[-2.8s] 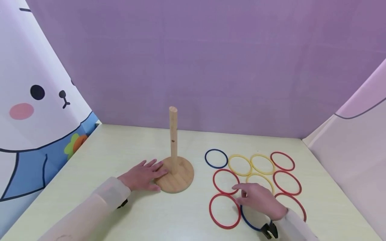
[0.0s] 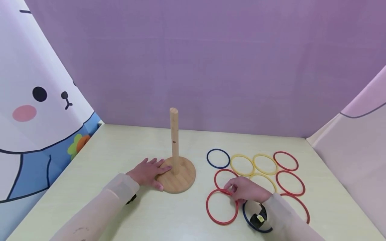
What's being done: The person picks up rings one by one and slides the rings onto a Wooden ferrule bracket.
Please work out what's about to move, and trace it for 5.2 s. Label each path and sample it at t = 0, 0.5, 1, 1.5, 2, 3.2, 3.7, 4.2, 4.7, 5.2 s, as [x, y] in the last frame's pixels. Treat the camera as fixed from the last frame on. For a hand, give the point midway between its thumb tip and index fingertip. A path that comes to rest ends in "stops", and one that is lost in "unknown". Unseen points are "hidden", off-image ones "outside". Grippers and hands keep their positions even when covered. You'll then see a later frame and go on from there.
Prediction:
red plastic ring: [222, 207] [221, 195] [224, 173] [222, 155] [216, 142] [194, 114] [181, 118] [175, 119] [175, 126] [174, 139]
right hand: [226, 196] [227, 186] [233, 166] [233, 149] [229, 136] [209, 114] [196, 117] [191, 117] [189, 122] [187, 134]

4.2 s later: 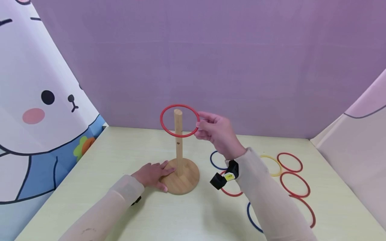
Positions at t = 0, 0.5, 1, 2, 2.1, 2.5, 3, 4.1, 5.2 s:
red plastic ring: [180, 120] [179, 127] [178, 140] [179, 153] [180, 154] [178, 161] [180, 168] [182, 175] [182, 176]
right hand: [195, 118] [193, 123] [191, 135] [191, 148] [191, 150] [190, 157] [192, 164] [192, 170] [191, 170]

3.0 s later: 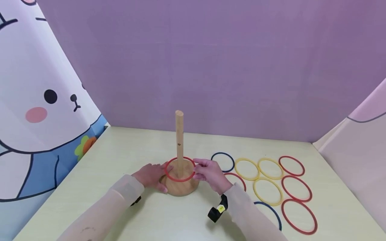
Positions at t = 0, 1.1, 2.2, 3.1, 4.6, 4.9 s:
red plastic ring: [180, 169] [182, 177] stops
right hand: [192, 165] [192, 171] [191, 171] [207, 176] [252, 204] [253, 203]

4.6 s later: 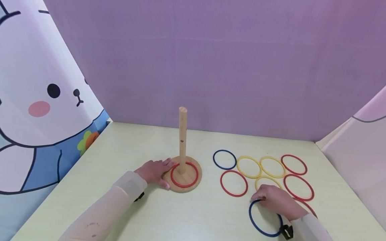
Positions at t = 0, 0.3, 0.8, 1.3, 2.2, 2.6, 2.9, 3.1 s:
blue plastic ring: [266, 218] [266, 218] [266, 219] [257, 219] [239, 212] [233, 202] [233, 193] [231, 180]
right hand: [253, 203] [254, 203] [253, 204] [254, 204] [242, 201] [238, 192] [238, 183] [238, 172]

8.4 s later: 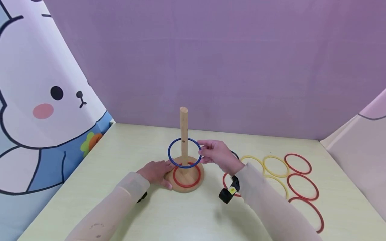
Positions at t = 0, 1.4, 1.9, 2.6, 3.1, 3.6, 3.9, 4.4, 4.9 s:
blue plastic ring: [185, 153] [185, 172] [186, 174] [188, 173] [187, 174] [184, 176] [187, 177] [191, 177] [191, 177]
right hand: [197, 147] [195, 167] [195, 168] [197, 167] [195, 168] [192, 173] [195, 174] [201, 172] [226, 171]

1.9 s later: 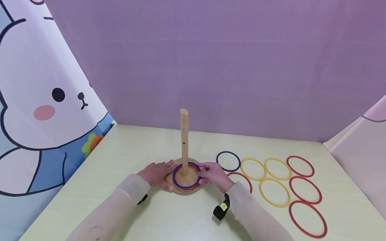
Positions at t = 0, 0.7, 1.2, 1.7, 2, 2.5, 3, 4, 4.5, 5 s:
right hand: [196, 170] [197, 169] [196, 170] [193, 175] [195, 176] [201, 174] [227, 173] [244, 181] [240, 181] [238, 182]

